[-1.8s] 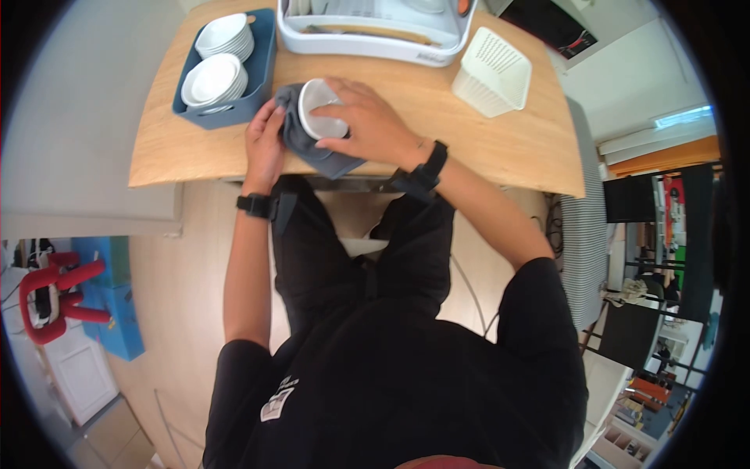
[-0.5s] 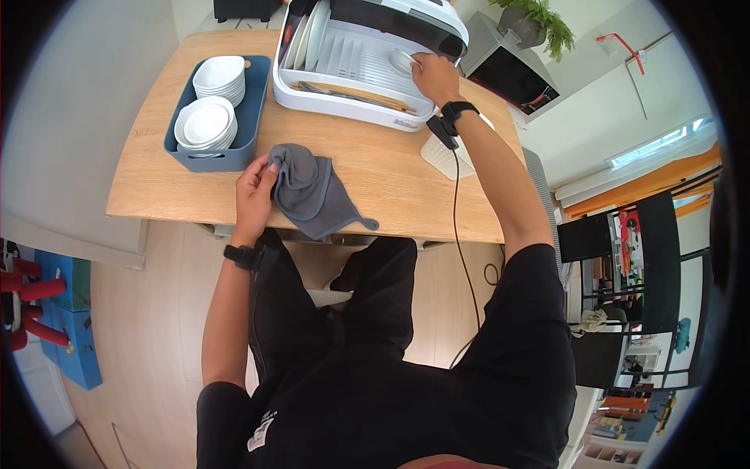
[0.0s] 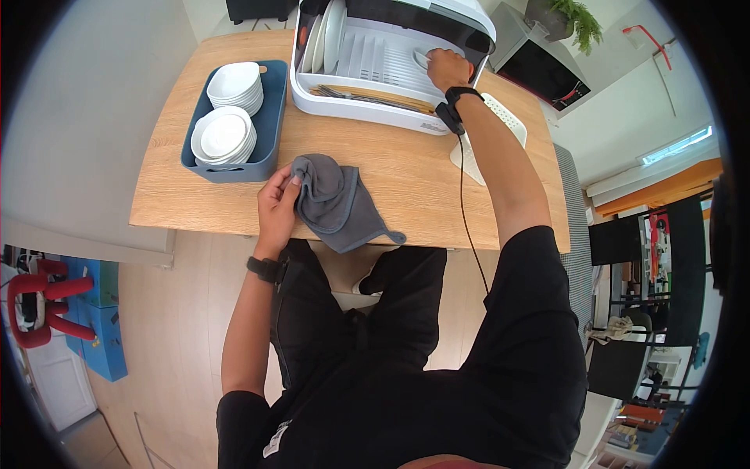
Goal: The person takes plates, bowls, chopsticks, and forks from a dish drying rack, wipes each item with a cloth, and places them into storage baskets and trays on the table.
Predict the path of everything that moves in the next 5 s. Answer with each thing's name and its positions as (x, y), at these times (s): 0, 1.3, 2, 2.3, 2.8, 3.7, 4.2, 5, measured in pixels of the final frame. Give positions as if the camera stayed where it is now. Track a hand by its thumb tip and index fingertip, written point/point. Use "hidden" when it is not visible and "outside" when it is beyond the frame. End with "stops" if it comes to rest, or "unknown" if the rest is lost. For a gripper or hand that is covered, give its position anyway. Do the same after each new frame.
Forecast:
gray cloth: (335, 202) (329, 203) (325, 199) (326, 178) (338, 194) (343, 198) (351, 202) (355, 199)
small white bowl: (233, 81) (235, 83) (313, 134) (324, 208) (308, 185) (325, 174) (328, 183) (330, 190)
right hand: (430, 62)/(429, 58) (250, 94)/(245, 89) (329, 153)/(325, 140) (333, 242)/(336, 234) (301, 227)/(306, 216) (313, 217)/(317, 200) (320, 225)/(321, 208) (325, 232)/(325, 216)

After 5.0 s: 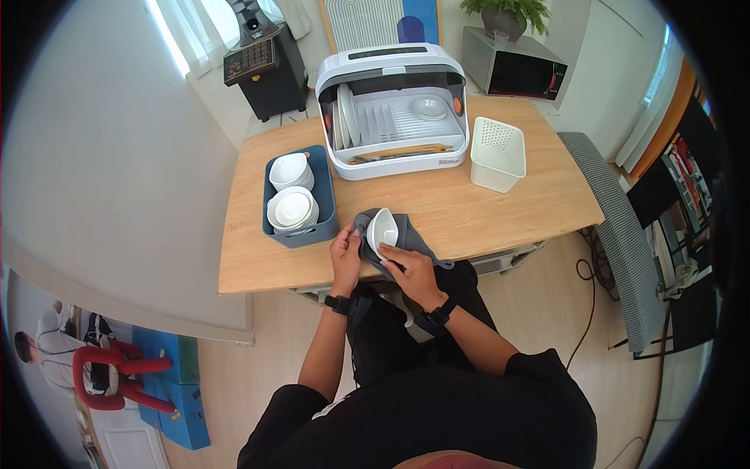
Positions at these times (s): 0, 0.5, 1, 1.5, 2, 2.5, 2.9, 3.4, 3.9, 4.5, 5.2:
gray cloth: (403, 234) (402, 237) (413, 235) (413, 235) (419, 223) (440, 204) (432, 199) (413, 204) (434, 214) (444, 213) (443, 203)
small white bowl: (382, 232) (384, 235) (392, 233) (396, 231) (410, 225) (452, 205) (455, 202) (439, 210) (445, 222) (461, 215) (466, 227)
left hand: (357, 231)/(359, 219) (356, 233)/(358, 221) (363, 231)/(365, 220) (367, 233)/(365, 220) (381, 218)/(378, 207) (440, 224)/(437, 206) (433, 226)/(431, 208) (403, 211)/(402, 196) (432, 221)/(432, 204) (443, 226)/(445, 213) (452, 225)/(455, 208)
right hand: (386, 263)/(383, 250) (394, 266)/(387, 252) (408, 261)/(399, 250) (407, 260)/(402, 249) (419, 255)/(416, 243) (456, 221)/(448, 213) (473, 210)/(463, 214) (463, 219)/(462, 204) (444, 241)/(447, 208) (457, 235)/(462, 195) (458, 249)/(463, 203)

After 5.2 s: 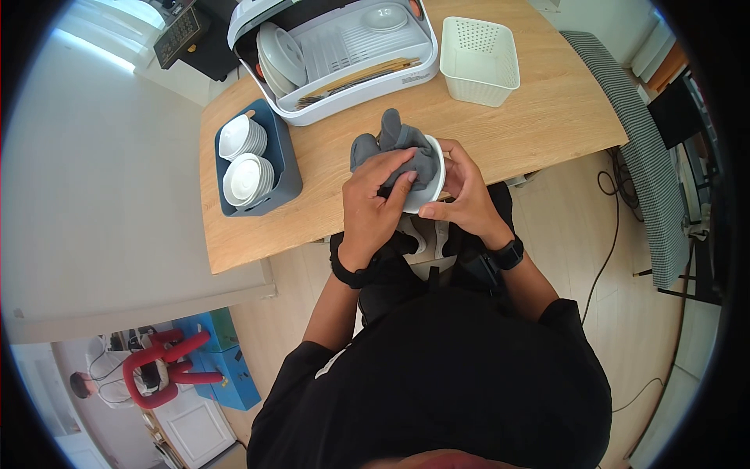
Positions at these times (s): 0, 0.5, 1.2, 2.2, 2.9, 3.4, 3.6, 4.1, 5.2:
gray cloth: (394, 148) (383, 168) (381, 175) (381, 180) (374, 183) (353, 167) stops
small white bowl: (429, 176) (431, 150) (415, 160) (406, 162) (399, 167) (408, 160) (404, 144) (367, 23) (380, 16)
left hand: (412, 174)/(412, 152) (365, 157)/(360, 138) (372, 163)/(365, 145) (377, 171)/(361, 154) (369, 176)/(357, 160) (330, 169)/(318, 160) (326, 175)/(314, 170) stops
right hand: (418, 210)/(425, 142) (435, 183)/(446, 122) (413, 203)/(438, 126) (406, 203)/(429, 138) (414, 202)/(412, 190) (424, 183)/(425, 176) (428, 154)/(429, 146) (372, 23)/(377, 17) (376, 27)/(381, 23)

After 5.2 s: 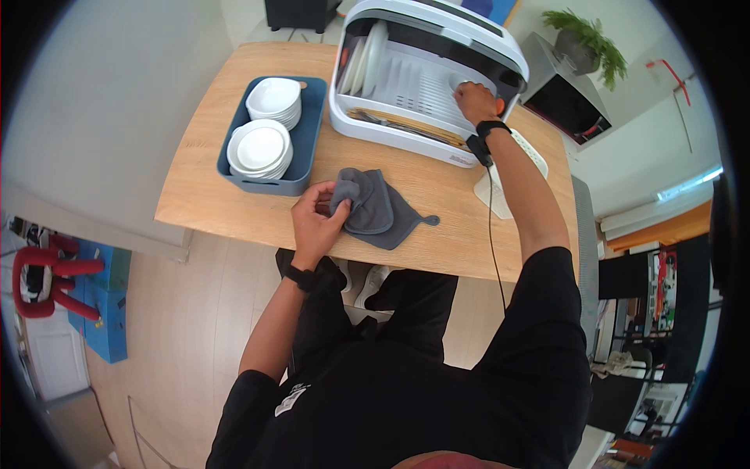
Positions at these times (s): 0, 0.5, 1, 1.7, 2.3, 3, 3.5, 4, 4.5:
gray cloth: (375, 208) (371, 208) (370, 209) (357, 210) (346, 204) (367, 210) (365, 216) (391, 232) (369, 224)
small white bowl: (273, 96) (273, 96) (273, 98) (368, 196) (356, 194) (385, 177) (384, 194) (368, 185) (376, 194)
left hand: (348, 200)/(338, 184) (347, 201)/(338, 187) (345, 200)/(337, 186) (339, 193)/(333, 178) (329, 189)/(327, 173) (358, 199)/(350, 181) (339, 188)/(344, 171) (376, 208)/(375, 188) (364, 190)/(364, 174)
right hand: (456, 95)/(460, 95) (326, 105)/(332, 101) (290, 108)/(285, 104) (383, 212)/(381, 204) (373, 219)/(374, 213) (376, 212)/(381, 200) (414, 198)/(406, 190) (385, 190)/(376, 174) (374, 221)/(392, 171)

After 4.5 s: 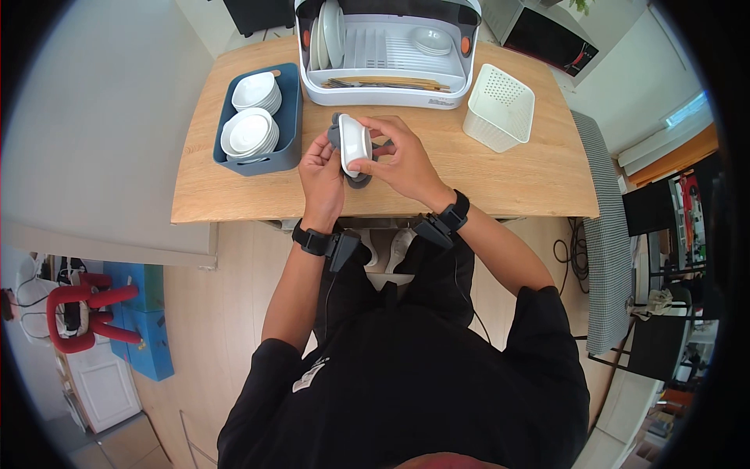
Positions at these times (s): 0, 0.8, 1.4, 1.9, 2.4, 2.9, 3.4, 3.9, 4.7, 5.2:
gray cloth: (354, 174) (342, 149) (345, 170) (362, 165) stops
small white bowl: (354, 144) (381, 124) (370, 149) (398, 86) (425, 36) (426, 37) (426, 33) (427, 36) stops
small white bowl: (254, 90) (254, 90) (254, 90) (254, 90) (254, 90) (254, 90) (254, 90) (254, 90) (254, 91) (277, 70)
left hand: (341, 143)/(339, 129) (324, 141)/(323, 128) (325, 149)/(324, 140) stops
right hand: (354, 167)/(361, 119) (390, 143)/(404, 90) (377, 178)/(390, 160) (415, 105)/(413, 96) (429, 37)/(427, 31) (424, 44)/(427, 39) (422, 49)/(424, 42) (405, 34)/(412, 34) (269, 100)/(263, 96) (286, 70)/(291, 64)

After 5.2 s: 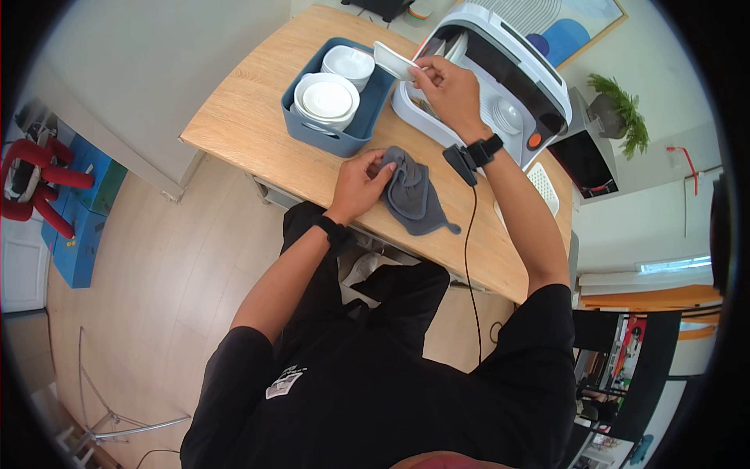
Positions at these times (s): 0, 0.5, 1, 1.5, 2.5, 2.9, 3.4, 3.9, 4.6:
gray cloth: (412, 192) (400, 194) (398, 202) (395, 198) (397, 207) (388, 213) (391, 224) (388, 225) (383, 215)
small white bowl: (395, 62) (419, 173) (420, 168) (416, 163) (411, 167) (389, 169) (392, 177) (395, 170) (395, 161)
right hand: (414, 72)/(418, 69) (421, 195)/(422, 188) (441, 185)/(433, 178) (414, 187)/(414, 181) (411, 180)/(417, 159) (390, 176)/(403, 153) (385, 198)/(403, 161) (387, 196)/(410, 158) (388, 182)/(407, 150)

